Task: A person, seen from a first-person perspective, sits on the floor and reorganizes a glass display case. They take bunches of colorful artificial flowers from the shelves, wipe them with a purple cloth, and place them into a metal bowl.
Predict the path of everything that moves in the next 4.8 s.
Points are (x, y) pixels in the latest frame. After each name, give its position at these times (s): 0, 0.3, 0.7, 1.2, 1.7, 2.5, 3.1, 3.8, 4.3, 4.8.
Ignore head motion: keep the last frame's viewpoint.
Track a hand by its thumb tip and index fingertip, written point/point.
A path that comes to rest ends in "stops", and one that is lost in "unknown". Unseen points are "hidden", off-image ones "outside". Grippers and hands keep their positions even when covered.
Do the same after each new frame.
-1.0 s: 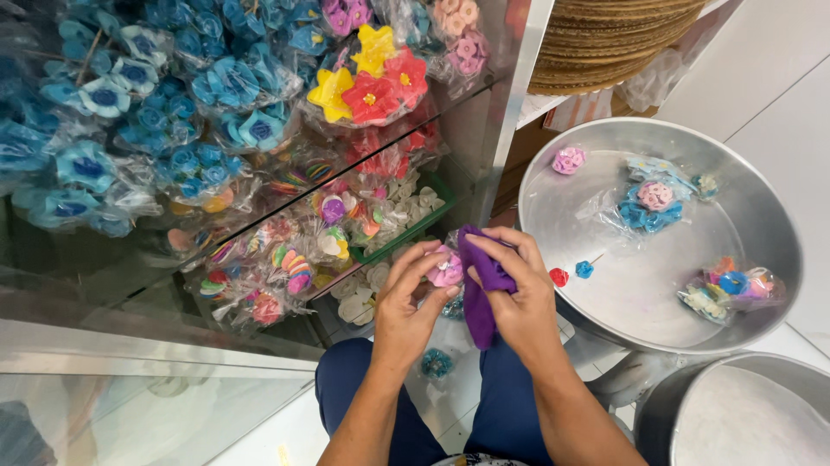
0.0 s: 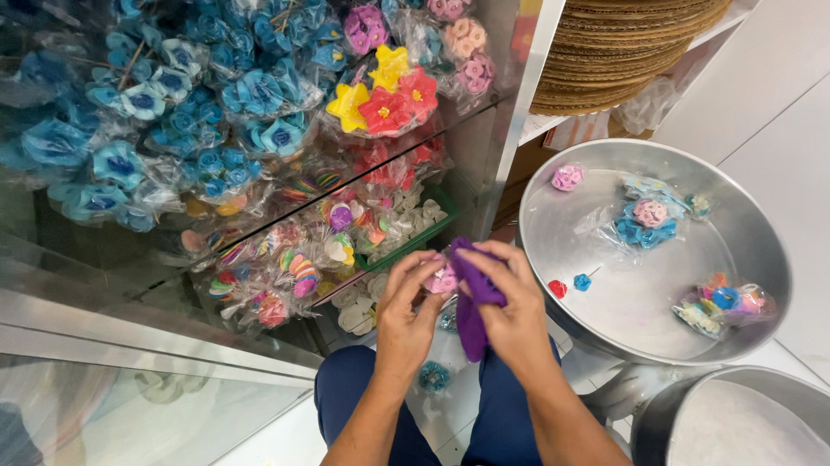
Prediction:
small pale pink flower bunch in clear wrap: (441, 277) (433, 263) (439, 275) (432, 268) (431, 266) (432, 265) (439, 263) (366, 186) (325, 146) (322, 144)
purple cloth: (472, 295) (459, 301) (480, 297) (471, 300) (464, 295) (463, 294) (471, 276) (424, 234) (381, 183) (380, 176)
left hand: (449, 287)/(443, 257) (434, 282)/(439, 258) (443, 287)/(446, 263) (438, 281)/(437, 254) (437, 278)/(427, 249) (436, 279)/(421, 241) (437, 281)/(436, 253) (357, 212)/(358, 177) (325, 160)/(310, 132) (318, 154)/(308, 138)
right hand: (462, 281)/(460, 251) (459, 302)/(443, 277) (465, 275)/(457, 244) (461, 291)/(446, 267) (452, 293)/(444, 265) (453, 292)/(442, 267) (463, 265)/(461, 235) (409, 227)/(400, 183) (381, 182)/(355, 138) (376, 182)/(348, 143)

